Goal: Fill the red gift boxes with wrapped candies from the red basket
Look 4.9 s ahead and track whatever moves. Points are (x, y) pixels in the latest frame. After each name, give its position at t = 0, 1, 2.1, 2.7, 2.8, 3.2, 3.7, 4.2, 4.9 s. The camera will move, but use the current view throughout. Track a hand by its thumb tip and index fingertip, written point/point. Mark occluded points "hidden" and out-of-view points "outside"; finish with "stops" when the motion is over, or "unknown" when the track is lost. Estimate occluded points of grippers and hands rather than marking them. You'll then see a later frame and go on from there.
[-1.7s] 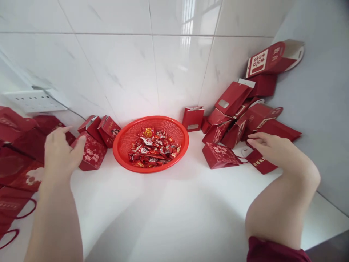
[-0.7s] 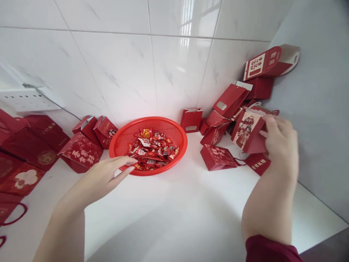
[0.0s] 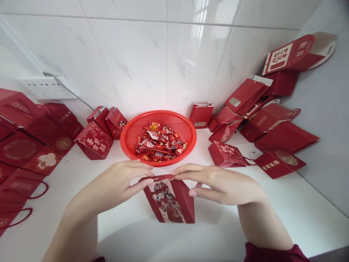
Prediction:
red gift box with wedding couple picture: (170, 199) (168, 195) (166, 193) (166, 191) (166, 190) (170, 191) (164, 209) (160, 188) (158, 187)
left hand: (152, 183)/(155, 184) (166, 181)/(168, 177) (165, 177)/(165, 181) (158, 193)/(168, 182) (157, 190)/(161, 187) (163, 187)/(161, 194) (155, 179)/(159, 184) (151, 179)/(154, 183) (150, 177)/(157, 175)
right hand: (192, 196)/(173, 183) (174, 186)/(175, 189) (178, 178)/(175, 183) (192, 175)/(185, 188) (194, 174)/(187, 187) (192, 173)/(189, 184) (187, 176)/(186, 188) (181, 166)/(175, 171) (165, 154)/(160, 142)

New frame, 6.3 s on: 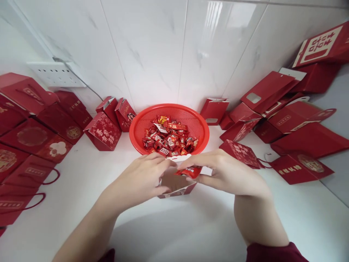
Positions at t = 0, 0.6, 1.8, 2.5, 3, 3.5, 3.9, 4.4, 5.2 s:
red gift box with wedding couple picture: (177, 182) (180, 182) (181, 180) (185, 176) (184, 176) (185, 178) (185, 187) (186, 186) (184, 191)
red wrapped candy: (189, 172) (176, 184) hidden hidden hidden hidden hidden hidden hidden
orange-red candy packet: hidden hidden hidden hidden hidden (166, 136) (178, 177) (178, 183) (174, 201)
left hand: (171, 187)/(172, 174) (174, 190)/(177, 177) (158, 142)/(162, 131) (161, 121)/(157, 123) (164, 141)/(166, 134) (170, 137)/(165, 135) (181, 178)/(179, 176) (182, 183)/(184, 181) (169, 199)/(167, 204)
right hand: (191, 173)/(177, 170) (198, 177)/(192, 174) (190, 178)/(178, 177) (194, 171)/(182, 168) (192, 170)/(183, 169) (195, 177)/(182, 174) (196, 199)/(176, 173) (194, 193)/(179, 174) (195, 194)/(177, 182)

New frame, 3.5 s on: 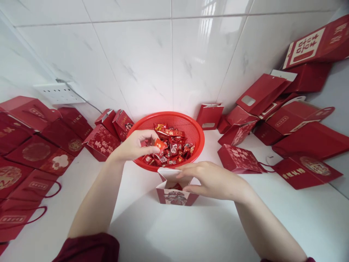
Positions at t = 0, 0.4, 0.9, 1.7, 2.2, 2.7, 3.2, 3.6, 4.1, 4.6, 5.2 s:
red gift box with wedding couple picture: (176, 189) (177, 199) (178, 198) (175, 203) (175, 201) (169, 200) (171, 195) (171, 192) (171, 197) (168, 195) (169, 205)
orange-red candy packet: (160, 146) (173, 187) (173, 193) (169, 213) (179, 202) (172, 199) (172, 199) (172, 199) (172, 199) hidden hidden
dark red wrapped candy: hidden hidden hidden hidden hidden hidden hidden (171, 141) (164, 176) (171, 192) hidden
left hand: (161, 148)/(157, 146) (172, 190)/(171, 187) (173, 195)/(176, 192) (160, 213)/(158, 218) (165, 196)/(175, 196) (155, 151)/(159, 151) (169, 153)/(173, 141) (175, 151)/(170, 146) (175, 187)/(161, 187) (163, 209)/(167, 175) (163, 196)/(167, 180)
right hand: (186, 189)/(174, 185) (187, 212)/(168, 185) (186, 205)/(171, 185) (188, 206)/(169, 194) (179, 209)/(168, 186) (185, 211)/(166, 191) (183, 207)/(166, 190) (183, 205)/(165, 188) (182, 206)/(166, 192) (178, 203)/(165, 192) (180, 188)/(163, 174)

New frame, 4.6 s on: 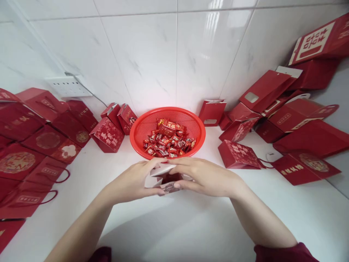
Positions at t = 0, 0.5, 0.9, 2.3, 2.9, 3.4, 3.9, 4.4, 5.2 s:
red gift box with wedding couple picture: (168, 179) (171, 185) (168, 195) (116, 152) (121, 136) (119, 135) stops
red gift box with blossom pattern: (237, 131) (237, 131) (237, 131) (237, 131) (237, 131) (237, 131) (237, 129) (250, 112) (178, 180)
left hand: (163, 193)/(168, 164) (164, 182)/(167, 169) (161, 189)/(170, 185) (105, 148)/(102, 151) (115, 130)/(113, 125) (121, 127)/(116, 115) (136, 175)/(144, 158) (155, 180)/(165, 168) (173, 192)/(171, 196)
right hand: (177, 187)/(165, 178) (180, 175)/(164, 162) (171, 196)/(159, 181) (196, 156)/(192, 130) unknown

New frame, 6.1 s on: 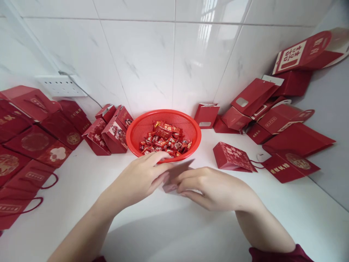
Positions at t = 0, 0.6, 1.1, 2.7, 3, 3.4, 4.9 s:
red gift box with blossom pattern: (176, 177) (175, 183) (176, 183) (169, 187) (169, 185) stops
small dark red wrapped candy: hidden hidden hidden hidden hidden (159, 156) (176, 161)
left hand: (165, 174)/(174, 171) (174, 186)/(185, 183) (169, 174)/(160, 189) (164, 194)/(176, 176) (163, 190)/(175, 173) (163, 191)/(175, 175) (160, 186)/(173, 172)
right hand: (184, 192)/(173, 197) (187, 193)/(181, 200) (183, 173)/(184, 177) (174, 150)/(166, 152) (159, 154)/(154, 146) (166, 161)/(154, 153) (168, 169)/(166, 169)

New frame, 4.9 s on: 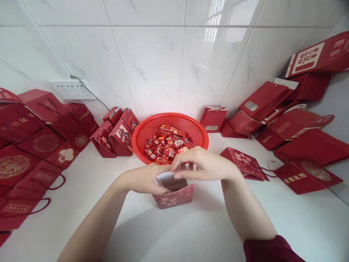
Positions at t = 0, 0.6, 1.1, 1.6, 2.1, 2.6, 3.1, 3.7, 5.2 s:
red gift box with blossom pattern: (173, 192) (174, 189) (174, 190) (174, 192) (174, 192) (185, 207) (178, 189) (176, 190) (172, 186)
small dark red wrapped candy: (184, 167) (176, 188) (176, 188) hidden hidden hidden hidden hidden hidden
red candy packet with white label: hidden (172, 159) (170, 143) (173, 180) (174, 179) (178, 192) (178, 192) (178, 192) hidden
left hand: (168, 193)/(181, 178) (165, 192)/(186, 171) (165, 192)/(185, 170) (164, 191)/(183, 173) (165, 191)/(183, 174) (177, 221)/(203, 197) (174, 198)/(193, 174) (169, 195)/(189, 173) (163, 176)/(169, 179)
right hand: (177, 176)/(175, 176) (174, 167)/(171, 165) (173, 142)/(175, 149) (182, 180)/(187, 186) (184, 178)/(189, 184) (187, 152)/(183, 155) (182, 145)/(178, 146) (174, 146)/(169, 149) (185, 179)/(189, 182)

